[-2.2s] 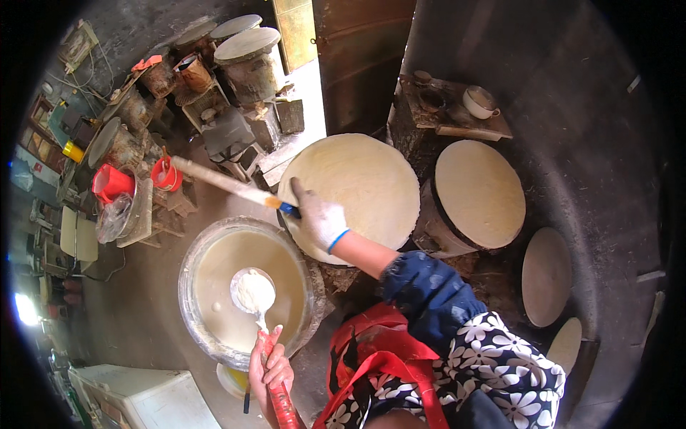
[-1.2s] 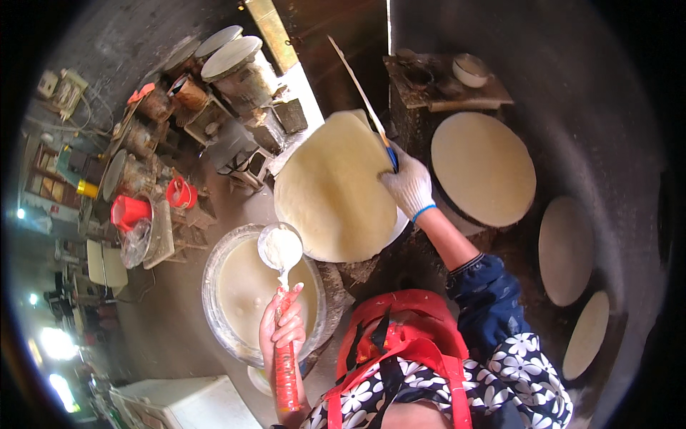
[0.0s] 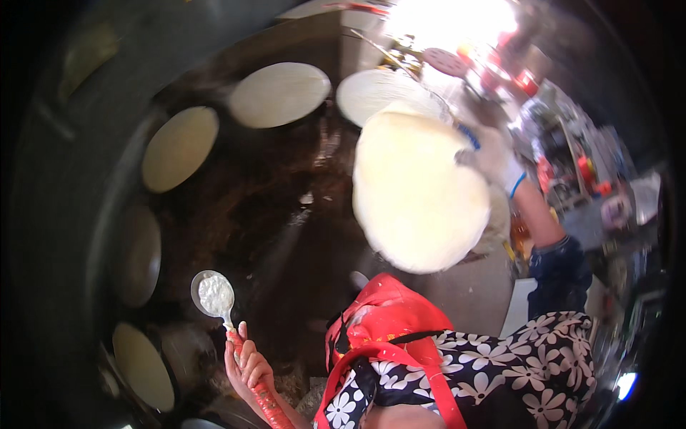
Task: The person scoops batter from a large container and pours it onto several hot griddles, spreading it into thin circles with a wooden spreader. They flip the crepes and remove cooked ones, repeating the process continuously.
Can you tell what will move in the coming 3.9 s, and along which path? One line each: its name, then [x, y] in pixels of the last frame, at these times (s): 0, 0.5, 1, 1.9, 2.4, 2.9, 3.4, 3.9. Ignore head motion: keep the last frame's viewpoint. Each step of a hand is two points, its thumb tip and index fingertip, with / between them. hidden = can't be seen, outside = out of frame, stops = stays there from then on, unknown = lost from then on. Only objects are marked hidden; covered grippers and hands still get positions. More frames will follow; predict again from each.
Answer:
metal ladle with red handle: [235, 339] [279, 260] [304, 273] outside outside outside outside outside
wooden spreader with blue grip: [442, 109] [425, 198] [410, 220] outside outside outside outside outside
large thin cooked crepe: [419, 190] [485, 191] [471, 199] [441, 244] hidden hidden hidden hidden
left hand: [225, 343]/[244, 323] [265, 263]/[297, 247] [290, 279]/[317, 259] outside outside outside outside outside
right hand: [460, 159]/[460, 126] [473, 230]/[470, 212] [443, 252]/[449, 228] [305, 403]/[284, 402] [343, 426]/[331, 427] outside outside outside

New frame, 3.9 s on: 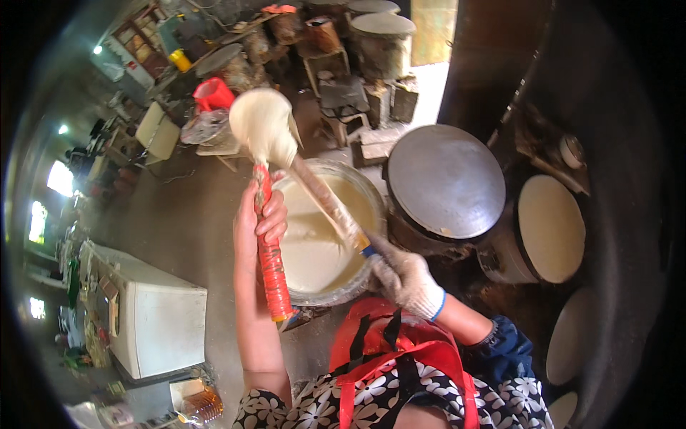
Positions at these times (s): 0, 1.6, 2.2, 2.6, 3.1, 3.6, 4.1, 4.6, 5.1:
metal ladle with red handle: [265, 193] [390, 160] [433, 181] [427, 174] [414, 168] [414, 171] [383, 185] [356, 196] [387, 183]
wooden spreader with blue grip: [332, 208] [491, 247] [472, 205] [468, 194] [466, 188] [462, 196] [438, 173] [455, 173] [446, 182]
left hand: [252, 180]/[280, 176] [392, 149]/[420, 154] [441, 166]/[441, 175] [437, 173]/[433, 169] [420, 169]/[421, 155] [418, 174]/[418, 162] [389, 187]/[390, 176] [363, 203]/[362, 190] [389, 183]/[387, 168]
right hand: [377, 259]/[368, 228] [498, 310]/[512, 288] [472, 260]/[484, 242] [460, 244]/[473, 230] [457, 239]/[468, 228] [453, 239]/[466, 228] [435, 224]/[446, 209] [458, 216]/[467, 203] [456, 239]/[464, 219]

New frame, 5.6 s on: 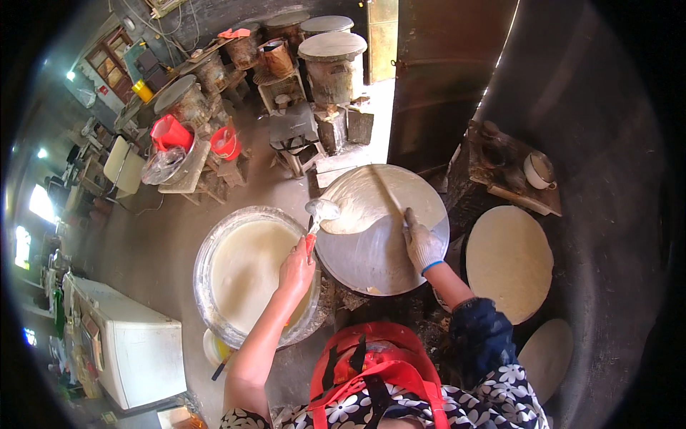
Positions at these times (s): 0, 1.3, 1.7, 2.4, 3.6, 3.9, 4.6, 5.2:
metal ladle with red handle: [309, 247] [299, 254] [273, 270] [298, 291] [330, 292] [331, 295] [346, 270] [332, 297]
wooden spreader with blue grip: [391, 197] [359, 224] [374, 249] [412, 263] [399, 244] [442, 221] [398, 249] [398, 275]
left hand: [308, 257]/[304, 236] [315, 264]/[311, 246] [286, 275]/[287, 264] [306, 299]/[310, 294] [338, 298]/[342, 294] [338, 304]/[343, 298] [357, 266]/[350, 271] [343, 288]/[341, 292]
right hand: [408, 232]/[408, 214] [365, 289]/[380, 265] [369, 310]/[387, 289] [411, 320]/[427, 298] [391, 291]/[405, 271] [427, 275]/[442, 260] [392, 304]/[409, 284] [416, 322]/[425, 297]

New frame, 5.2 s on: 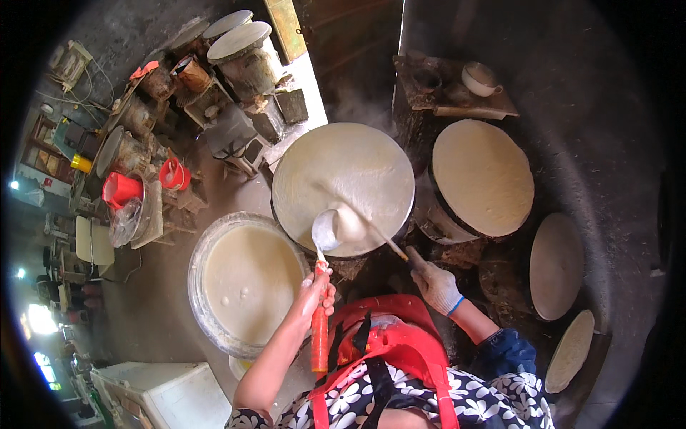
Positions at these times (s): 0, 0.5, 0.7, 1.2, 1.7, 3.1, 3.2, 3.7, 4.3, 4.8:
metal ladle with red handle: [322, 279] [327, 262] [329, 282] [332, 281] [333, 278] [521, 238] [546, 246] [561, 276] [550, 248] [543, 238]
wooden spreader with blue grip: [378, 232] [361, 212] [359, 231] [379, 230] [351, 231] [520, 239] [547, 264] [557, 299] [554, 278] [551, 267]
left hand: [328, 266]/[329, 270] [330, 252]/[329, 260] [335, 273]/[336, 276] [337, 273]/[339, 277] [332, 270]/[340, 272] [523, 226]/[534, 240] [550, 236]/[557, 251] [568, 275]/[565, 276] [552, 253]/[555, 245] [543, 243]/[549, 234]
right hand: [415, 271]/[414, 244] [395, 260]/[394, 234] [401, 280]/[399, 253] [390, 296]/[400, 270] [371, 299]/[377, 273] [500, 295]/[512, 282] [518, 308]/[528, 299] [524, 330]/[537, 329] [524, 301]/[534, 301] [519, 295]/[533, 294]

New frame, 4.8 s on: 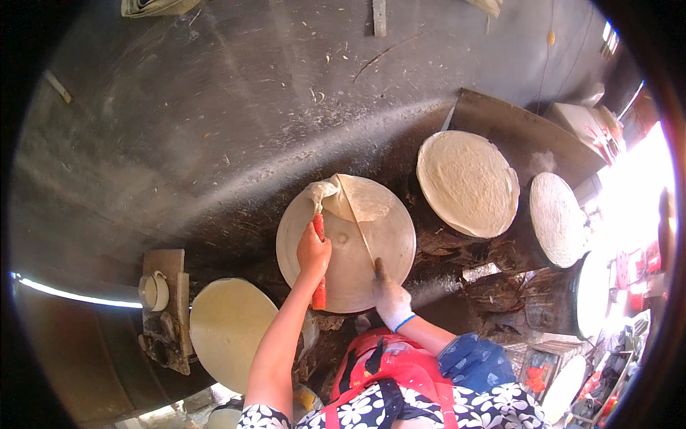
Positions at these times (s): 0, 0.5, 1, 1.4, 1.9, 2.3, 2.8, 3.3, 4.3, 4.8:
metal ladle with red handle: [318, 236] [289, 277] [285, 264] [293, 272] [307, 319] [338, 351] [373, 355] [306, 355] [339, 355] [353, 339]
wooden spreader with blue grip: [357, 223] [330, 237] [335, 249] [335, 240] [309, 243] [357, 232] [386, 280] [323, 294] [390, 260] [379, 207]
left hand: [325, 237]/[316, 222] [295, 280]/[285, 263] [294, 266]/[282, 250] [299, 277]/[286, 261] [315, 321]/[301, 306] [347, 355]/[330, 339] [381, 359]/[370, 339] [323, 353]/[312, 339] [352, 355]/[347, 346] [368, 340]/[362, 332]
right hand: [381, 283]/[385, 257] [366, 291]/[366, 266] [385, 286]/[379, 263] [386, 284]/[380, 261] [366, 244]/[349, 231] [394, 238]/[376, 226] [448, 256]/[427, 245] [368, 328]/[365, 303] [428, 298]/[425, 274] [421, 246]/[417, 223]

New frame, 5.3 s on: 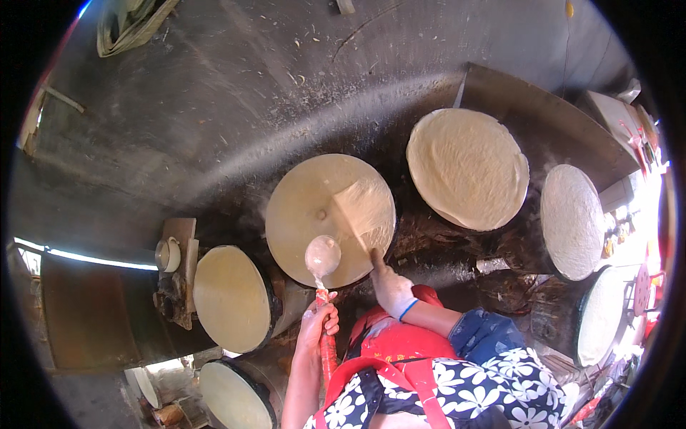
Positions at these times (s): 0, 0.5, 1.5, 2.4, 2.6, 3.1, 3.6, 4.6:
metal ladle with red handle: [323, 300] [321, 312] [313, 299] [268, 330] [272, 341] [267, 352] [274, 331] [315, 271]
wooden spreader with blue grip: [356, 231] [341, 219] [325, 254] [323, 240] [353, 293] [342, 222] [328, 200] [338, 243]
left hand: [333, 303]/[335, 293] [329, 316]/[334, 306] [313, 289]/[315, 292] [262, 320]/[278, 307] [268, 332]/[283, 321] [262, 346]/[277, 334] [269, 322]/[284, 312] [313, 254]/[318, 255]
right hand: [376, 273]/[380, 248] [369, 273]/[374, 248] [373, 299]/[367, 273] [364, 278]/[354, 253] [381, 302]/[373, 284] [375, 266]/[374, 253] [362, 255]/[366, 236] [373, 292]/[375, 269]

